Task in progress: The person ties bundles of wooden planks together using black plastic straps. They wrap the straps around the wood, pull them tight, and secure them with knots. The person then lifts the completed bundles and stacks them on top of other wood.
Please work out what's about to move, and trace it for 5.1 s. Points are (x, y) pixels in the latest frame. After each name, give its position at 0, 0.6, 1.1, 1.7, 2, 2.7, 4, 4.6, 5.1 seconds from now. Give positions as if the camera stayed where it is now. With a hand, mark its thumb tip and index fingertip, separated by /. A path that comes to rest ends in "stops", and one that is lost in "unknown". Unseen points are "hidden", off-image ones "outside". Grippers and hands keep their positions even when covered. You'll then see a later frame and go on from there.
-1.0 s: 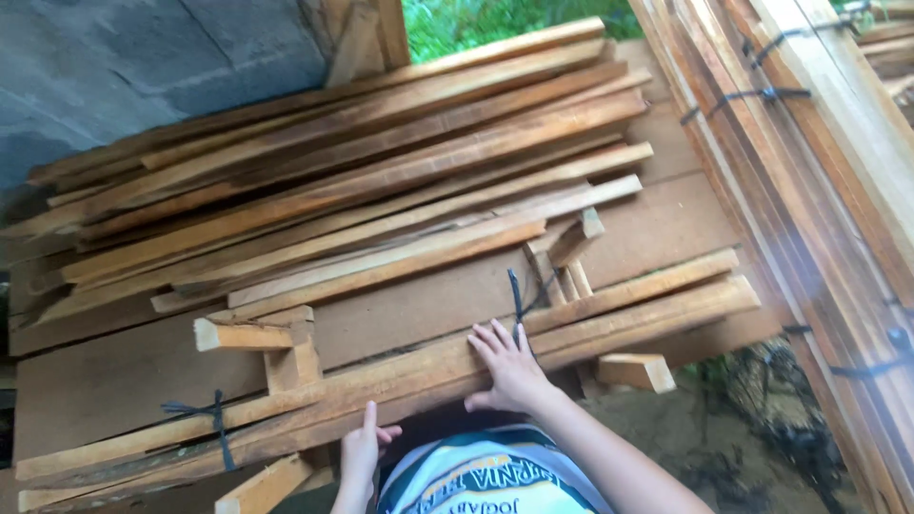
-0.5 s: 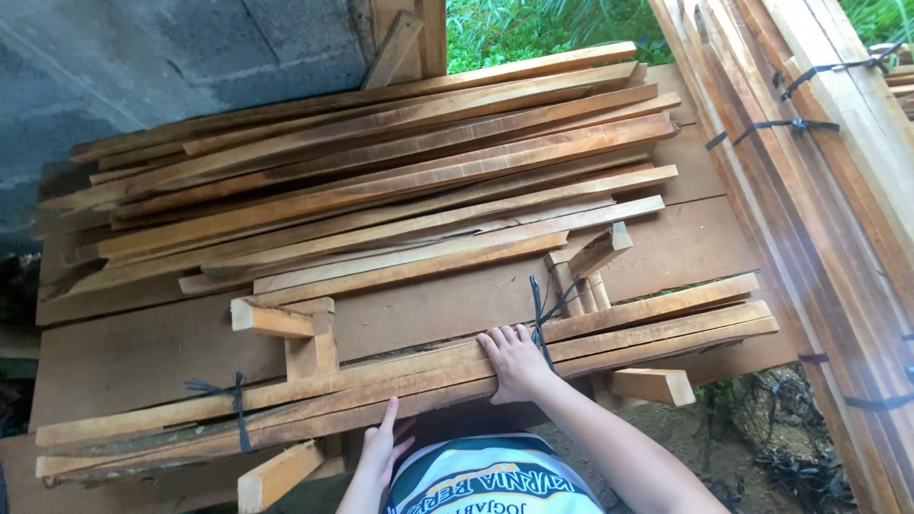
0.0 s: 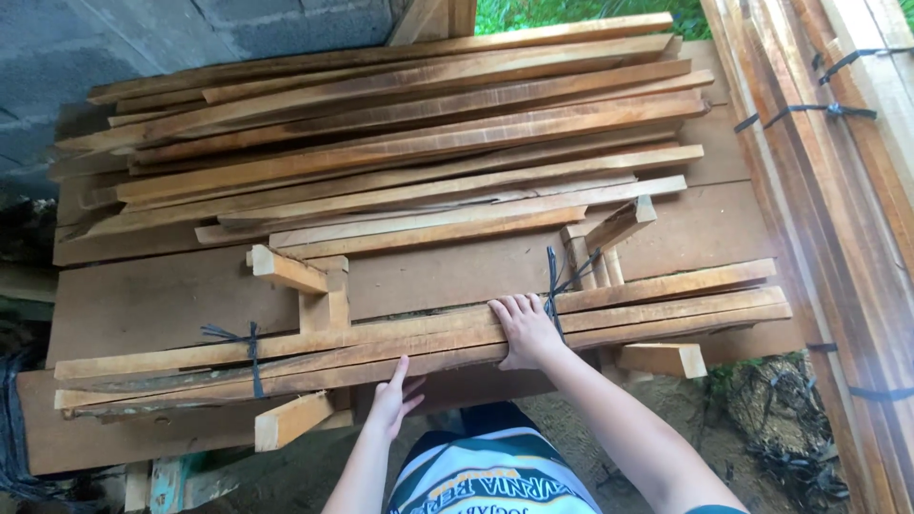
tied bundle of brown wooden slats: (428, 347) (421, 347) (420, 339) (433, 336) (488, 350) (724, 353) (881, 214) (831, 217) (819, 215)
left hand: (402, 360)/(412, 366) (367, 357)/(380, 359) (365, 349)/(369, 357) (362, 345)/(372, 349) (372, 372)/(389, 352) (696, 309)/(644, 299) outside/(807, 144) (799, 196)/(787, 201) (771, 195)/(760, 205)
right hand: (502, 366)/(495, 297) (523, 337)/(520, 288) (520, 324)/(523, 310) (549, 322)/(553, 298) (632, 359)/(631, 312) (873, 481)/(853, 447) outside (817, 312)/(877, 274) (830, 306)/(886, 268)

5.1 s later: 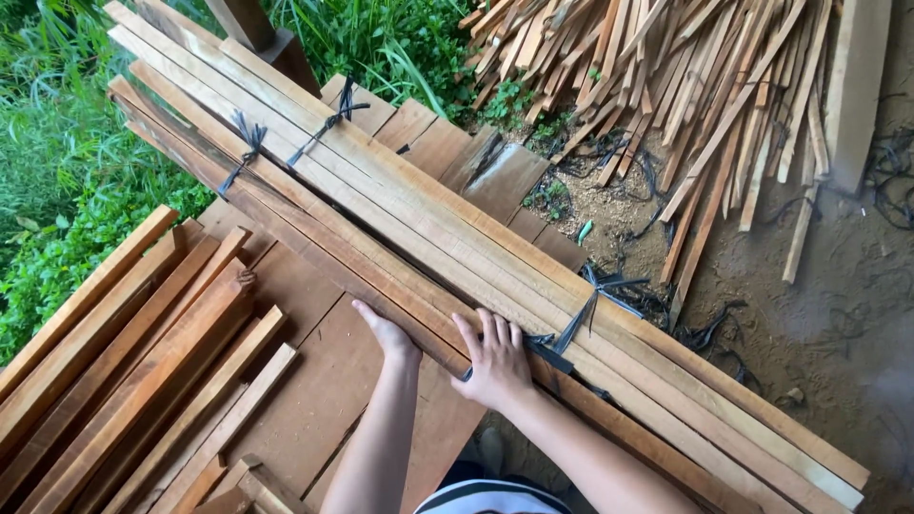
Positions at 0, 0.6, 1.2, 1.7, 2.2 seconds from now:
tied bundle of brown wooden slats: (396, 290) (396, 293) (412, 304) (415, 306) (422, 304)
left hand: (354, 305)/(381, 289) (351, 298)/(377, 283) (370, 303)/(383, 295) (380, 298)/(374, 301) (394, 307)/(390, 314)
right hand: (455, 377)/(456, 312) (462, 376)/(466, 312) (486, 389)/(491, 327) (467, 384)/(475, 324) (483, 332)/(516, 284)

